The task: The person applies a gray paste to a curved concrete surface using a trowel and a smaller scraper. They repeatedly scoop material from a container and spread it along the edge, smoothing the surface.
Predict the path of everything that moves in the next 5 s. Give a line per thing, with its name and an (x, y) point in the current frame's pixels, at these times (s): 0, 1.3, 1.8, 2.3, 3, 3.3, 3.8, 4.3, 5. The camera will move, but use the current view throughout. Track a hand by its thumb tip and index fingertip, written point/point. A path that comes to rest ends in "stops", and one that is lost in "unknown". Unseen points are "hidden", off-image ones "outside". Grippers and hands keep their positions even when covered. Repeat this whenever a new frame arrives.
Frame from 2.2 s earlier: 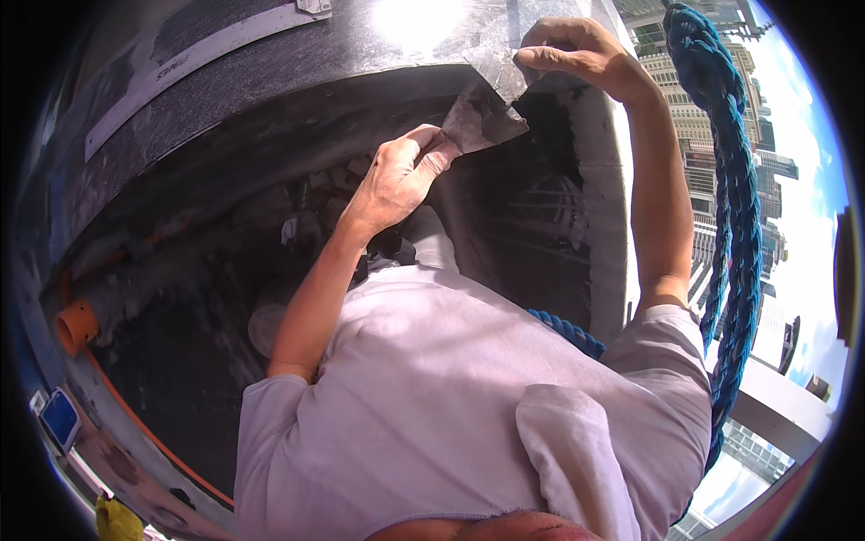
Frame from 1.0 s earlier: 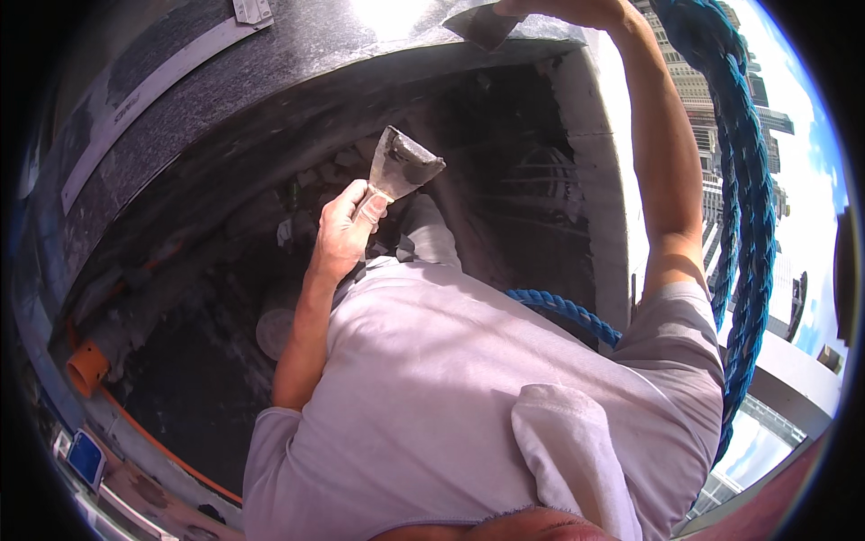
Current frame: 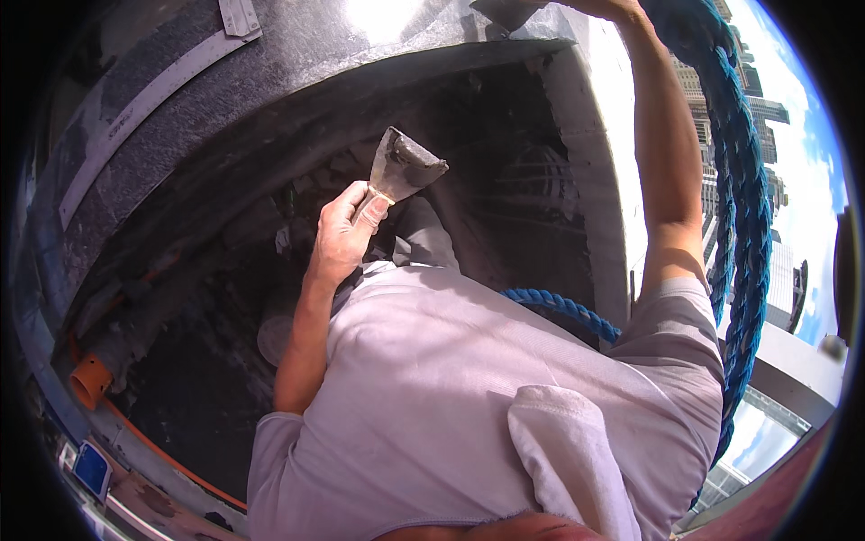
wide metal putty knife with gray paste: (401, 169) (429, 160) (427, 160) (445, 153) (502, 103) (476, 121) (436, 163) stops
small metal scraper: (511, 11) (492, 26) (517, 24) (527, 20) (536, 74) (564, 23) (530, 30) (534, 31) (548, 32)
left hand: (385, 197)/(382, 207) (415, 183)/(410, 194) (412, 184)/(406, 197) (427, 175)/(421, 186) (484, 119)/(487, 130) (456, 141)/(451, 153) (422, 182)/(417, 193) stops
right hand: outside (510, 11)/(519, 2) (534, 7)/outside outside (551, 57)/(557, 56) (582, 19)/(591, 20) (561, 9)/(573, 11) (565, 12)/(578, 13) (570, 16)/(582, 16)

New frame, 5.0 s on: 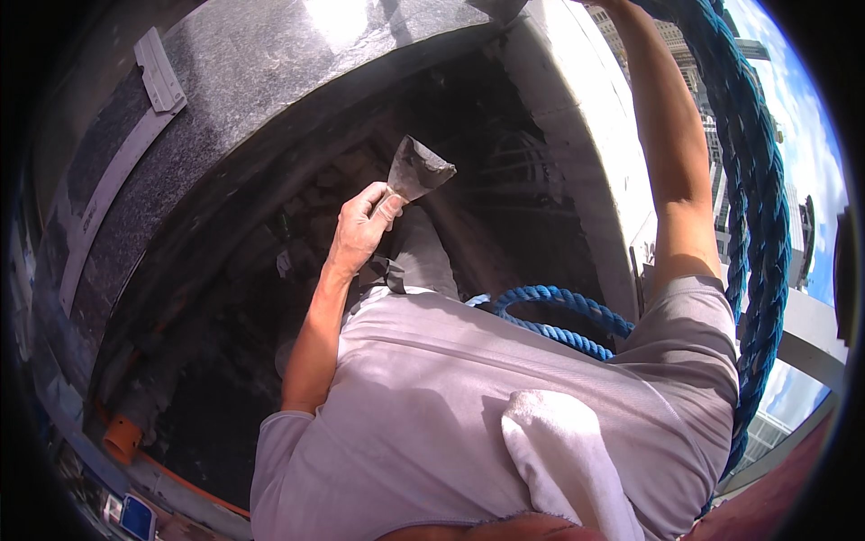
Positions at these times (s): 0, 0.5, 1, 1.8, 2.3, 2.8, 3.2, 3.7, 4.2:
wide metal putty knife with gray paste: (415, 172) (415, 171) (414, 172) (414, 172) (416, 172) (424, 169) (472, 128) (441, 142) hidden
small metal scraper: (503, 8) (504, 8) (511, 5) (522, 5) (529, 4) (518, 47) (506, 90) (487, 107) (455, 156)
left hand: (403, 196)/(400, 206) (402, 195)/(399, 206) (402, 196)/(400, 204) (401, 197)/(399, 207) (402, 196)/(400, 204) (408, 193)/(407, 200) (451, 150)/(449, 157) (426, 166)/(431, 166) unknown
right hand: outside outside outside outside outside outside (517, 79)/(526, 81) (501, 95)/(513, 93) (473, 152)/(469, 149)

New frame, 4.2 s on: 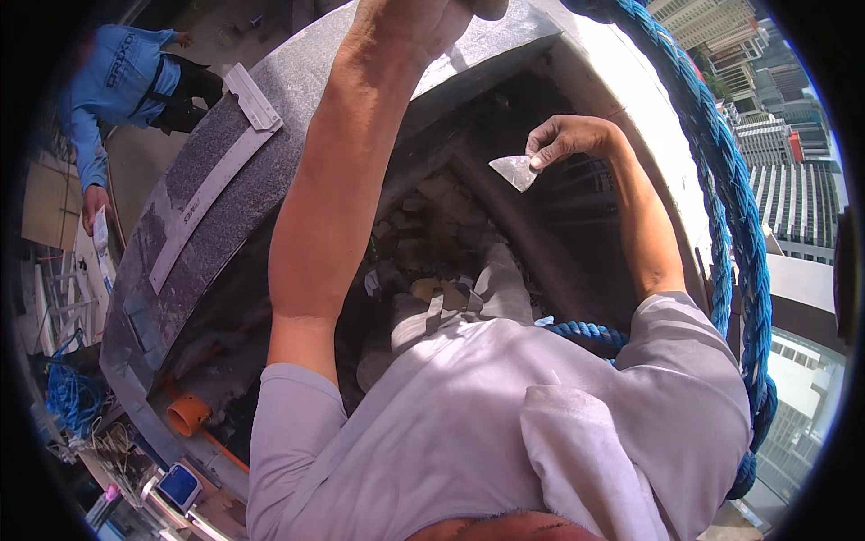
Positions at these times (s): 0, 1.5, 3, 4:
small metal scraper: (518, 170) (400, 135) (449, 104) (468, 103)
right hand: (532, 166)/(530, 164) (410, 149)/(423, 145) (450, 123)/(465, 123) (471, 121)/(474, 123)

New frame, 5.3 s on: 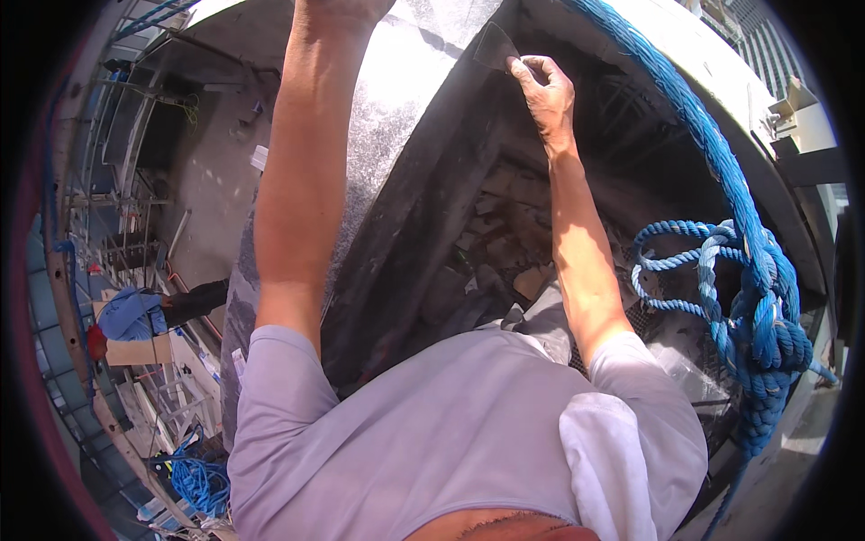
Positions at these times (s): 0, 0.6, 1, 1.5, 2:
small metal scraper: (497, 50) (507, 29) (508, 33) (521, 13) (530, 2)
right hand: (509, 63)/(517, 65) (519, 40)/(527, 42) (523, 43)/(530, 50) (532, 19)/(536, 22) (540, 14)/(544, 21)

